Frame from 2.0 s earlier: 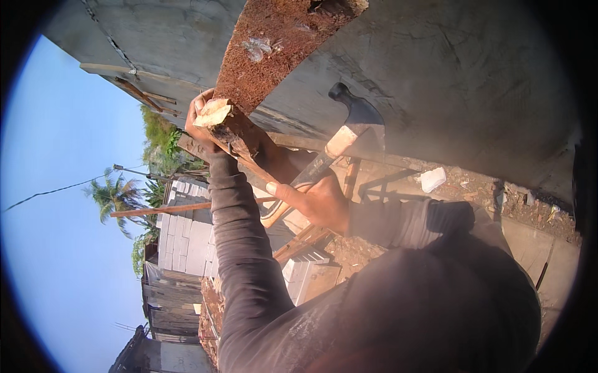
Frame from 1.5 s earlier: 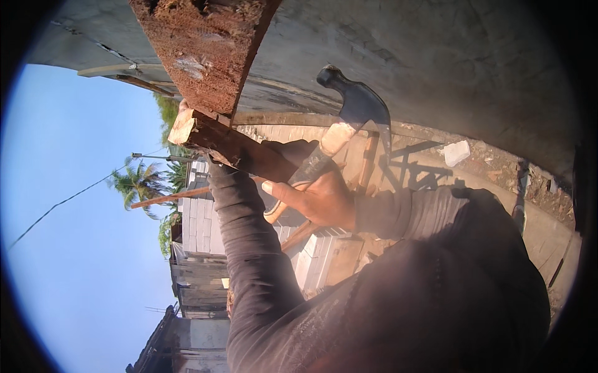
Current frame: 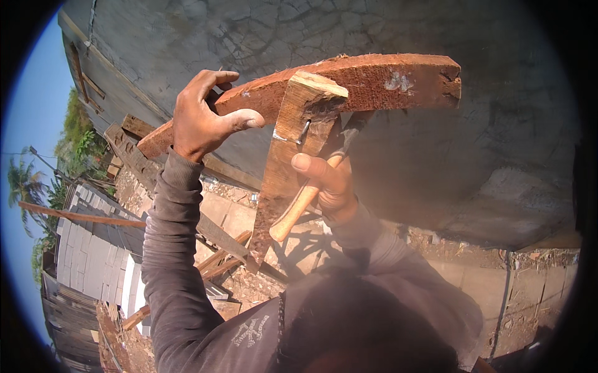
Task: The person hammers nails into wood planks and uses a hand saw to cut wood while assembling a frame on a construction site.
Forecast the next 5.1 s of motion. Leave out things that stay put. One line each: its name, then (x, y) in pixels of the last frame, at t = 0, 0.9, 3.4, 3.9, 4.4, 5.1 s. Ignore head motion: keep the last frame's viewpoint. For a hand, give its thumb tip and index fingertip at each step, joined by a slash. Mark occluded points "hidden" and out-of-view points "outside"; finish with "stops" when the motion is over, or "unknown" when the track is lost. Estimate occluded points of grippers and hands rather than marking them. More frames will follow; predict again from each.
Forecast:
claw hammer: (327, 170) (395, 164) hidden hidden (337, 62) (327, 60)
metal nail: hidden hidden outside outside outside (198, 227)
reddish sawn plank: (271, 95) (174, 138) stops
rough bark-edged plank: (285, 173) (316, 200) hidden hidden (332, 193) (327, 183)
left hand: (264, 124)/(234, 78) (159, 206)/(161, 202) outside outside outside/(210, 353) (255, 282)/(238, 237)
right hand: (299, 162)/(293, 125) (405, 143)/(405, 110) unknown

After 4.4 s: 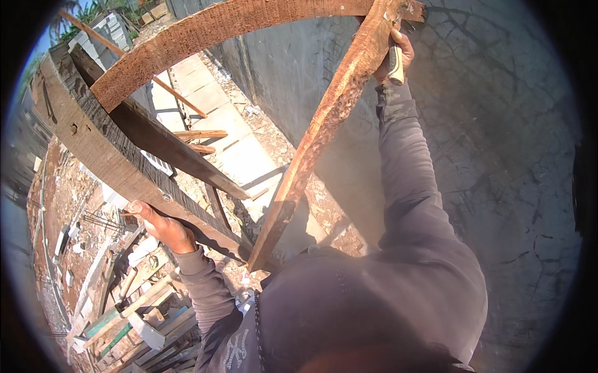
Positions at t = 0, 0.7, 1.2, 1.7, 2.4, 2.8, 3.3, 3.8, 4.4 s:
claw hammer: (395, 54) (389, 47) (385, 42) (381, 43) (396, 48) (421, 120) (478, 50) (458, 46) outside
metal nail: (129, 214) (254, 65) outside outside outside outside outside outside outside
reddish sawn plank: (234, 17) (234, 17) (234, 17) (193, 24) (188, 31) (215, 21) (217, 21) (218, 20) (237, 21)
rough bark-edged plank: (322, 129) (326, 115) (328, 114) (331, 111) (330, 113) (332, 106) (329, 111) (326, 112) (322, 119)
left hand: (135, 207)/(143, 189) (255, 104)/(266, 77) outside (379, 0)/outside (374, 2)/outside (380, 3)/outside (381, 3)/outside (377, 4)/outside (385, 5)/outside
right hand: (401, 33)/(380, 14) (385, 30)/(369, 18) (380, 30)/(361, 17) (373, 29)/(360, 21) (383, 40)/(368, 27) (415, 121)/(410, 120) (467, 57)/(458, 64) (453, 57)/(451, 72) outside

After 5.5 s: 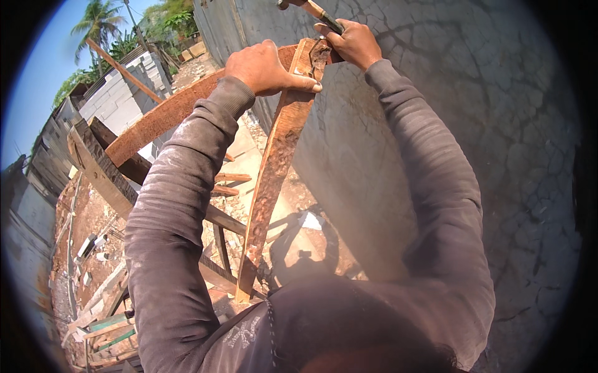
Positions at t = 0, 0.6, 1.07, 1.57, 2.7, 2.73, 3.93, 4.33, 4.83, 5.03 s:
claw hammer: (327, 19) (361, 31) (393, 47) (365, 54) (374, 65) (374, 65) (174, 65) (126, 119) (107, 108) (99, 103)
reddish sawn plank: (201, 93) (211, 88) (209, 90) (196, 100) (191, 102) (191, 102) (205, 92) (174, 113) (200, 96) (200, 97)
rough bark-edged plank: (275, 163) (278, 158) (277, 164) (273, 175) (275, 164) (275, 165) (300, 140) (298, 136) stops
left hand: (313, 91)/(264, 61) (315, 90)/(268, 62) (317, 91)/(271, 63) (319, 96)/(270, 63) (319, 94)/(269, 65) (319, 93)/(269, 64) (327, 88)/(288, 70) (328, 94)/(293, 75) (315, 83)/(282, 63) (320, 84)/(284, 61)
right hand: (321, 29)/(331, 34) outside (378, 53)/(389, 67) (350, 29)/(345, 39) (345, 43)/(340, 43) (344, 43)/(338, 43) (139, 63)/(150, 74) (130, 119)/(153, 123) (96, 64)/(114, 65) (107, 87)/(127, 83)

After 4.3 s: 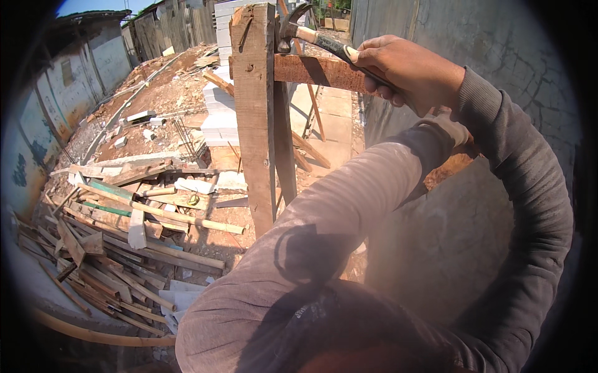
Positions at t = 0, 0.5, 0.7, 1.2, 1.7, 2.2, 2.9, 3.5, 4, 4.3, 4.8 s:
claw hammer: (344, 51) (344, 27) (344, 16) hidden hidden hidden hidden (478, 85) (523, 211) (507, 181) (513, 186)
reddish sawn plank: (350, 76) (378, 81) (381, 83) (366, 81) (388, 82) (390, 83) (408, 89) (369, 81) (390, 85) stops
rough bark-edged plank: (435, 177) (434, 175) (435, 177) (422, 173) (436, 179) (436, 180) (446, 188) (391, 192) (400, 186) stops
left hand: (478, 167)/(459, 129) (470, 149)/(455, 112) (476, 155)/(460, 113) (484, 163)/(468, 119) (475, 153)/(457, 114) (474, 151)/(455, 112) (479, 156)/(465, 110) (467, 146)/(448, 103) (470, 148)/(447, 106) stops
right hand: (355, 56)/(362, 77) outside/(380, 4) (373, 15)/(379, 29) outside/(420, 9) outside/(417, 1) outside/(418, 2) outside/(419, 23) (484, 116)/(471, 123) (498, 221)/(489, 227) (496, 203)/(488, 212) (503, 203)/(494, 215)

